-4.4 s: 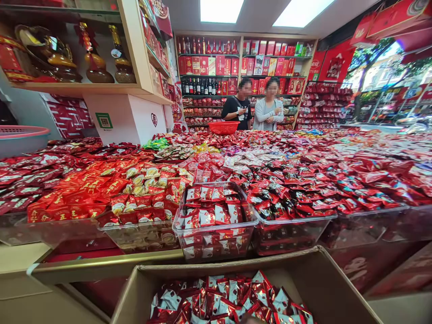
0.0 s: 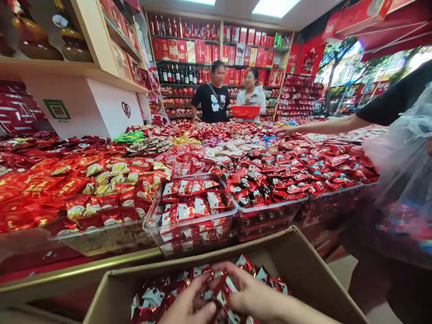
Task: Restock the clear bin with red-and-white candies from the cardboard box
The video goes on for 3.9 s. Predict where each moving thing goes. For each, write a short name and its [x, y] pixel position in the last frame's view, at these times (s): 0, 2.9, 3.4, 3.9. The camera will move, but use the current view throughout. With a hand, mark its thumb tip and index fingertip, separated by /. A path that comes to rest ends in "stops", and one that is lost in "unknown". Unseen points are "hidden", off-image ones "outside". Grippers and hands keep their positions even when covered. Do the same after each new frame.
left hand: [217, 300]/[213, 270] [204, 206]/[206, 197] [222, 266]/[232, 260] [213, 314]/[216, 292]

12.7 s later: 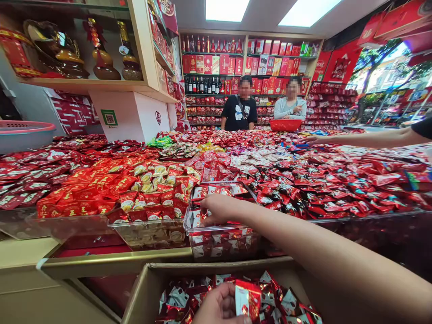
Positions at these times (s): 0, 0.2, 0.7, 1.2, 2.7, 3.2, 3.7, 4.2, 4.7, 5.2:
red-and-white candy packet: [248, 300] [242, 287] [243, 287] [218, 197] hidden hidden hidden hidden hidden hidden
left hand: [251, 318]/[247, 292] [244, 297]/[242, 278] [246, 300]/[245, 281] [245, 299]/[243, 292] outside/[248, 317] outside/[250, 322] unknown
right hand: [202, 227]/[204, 216] [202, 219]/[206, 211] [245, 287]/[256, 292] [224, 197]/[230, 200] [216, 236]/[216, 228] [219, 228]/[217, 229] [219, 227]/[219, 227] outside [224, 231]/[219, 231] [207, 233]/[204, 232]

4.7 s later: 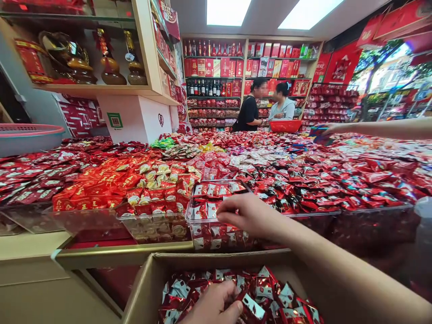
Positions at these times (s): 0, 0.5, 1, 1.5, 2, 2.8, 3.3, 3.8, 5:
red-and-white candy packet: hidden hidden hidden hidden [225, 224] [248, 270] [229, 201] [201, 214] hidden
handful of red-and-white candy packets: hidden hidden hidden hidden [234, 305] outside hidden hidden [219, 316]
left hand: [238, 307]/[236, 312] [238, 312]/[237, 318] [240, 316]/[240, 322] [238, 318]/[237, 322] [238, 281]/[233, 275] [244, 291]/[260, 298] [242, 295]/[248, 319] [253, 313]/outside [215, 263]/[217, 263]
right hand: [221, 221]/[217, 222] [207, 226]/[205, 225] [210, 213]/[208, 216] [209, 220]/[207, 220] [239, 213]/[235, 218] [248, 273]/[244, 272] [231, 208]/[229, 206] [204, 217]/[210, 215] [228, 230]/[231, 235]

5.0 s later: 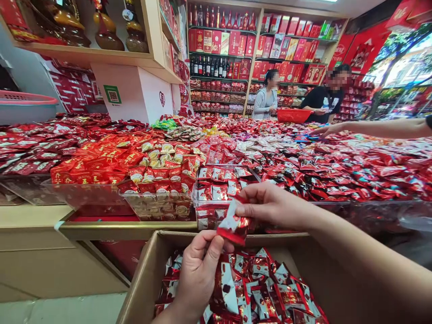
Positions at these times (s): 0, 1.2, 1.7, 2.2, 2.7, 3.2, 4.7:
red-and-white candy packet: [234, 223] [212, 224] [240, 245] [243, 254] [246, 251] [237, 239] [201, 195]
handful of red-and-white candy packets: [225, 288] [217, 275] [226, 292] [231, 295] [236, 301] [221, 294] [234, 306]
left hand: [222, 240]/[223, 241] [215, 232]/[205, 221] [235, 249]/[230, 250] [241, 254]/[233, 259] [246, 267]/[233, 265] [233, 252]/[226, 249] [243, 267]/[243, 265]
right hand: [240, 209]/[240, 215] [221, 217]/[229, 221] [243, 224]/[243, 237] [244, 230]/[246, 249] [245, 228]/[249, 242] [242, 219]/[246, 232] [206, 200]/[207, 202]

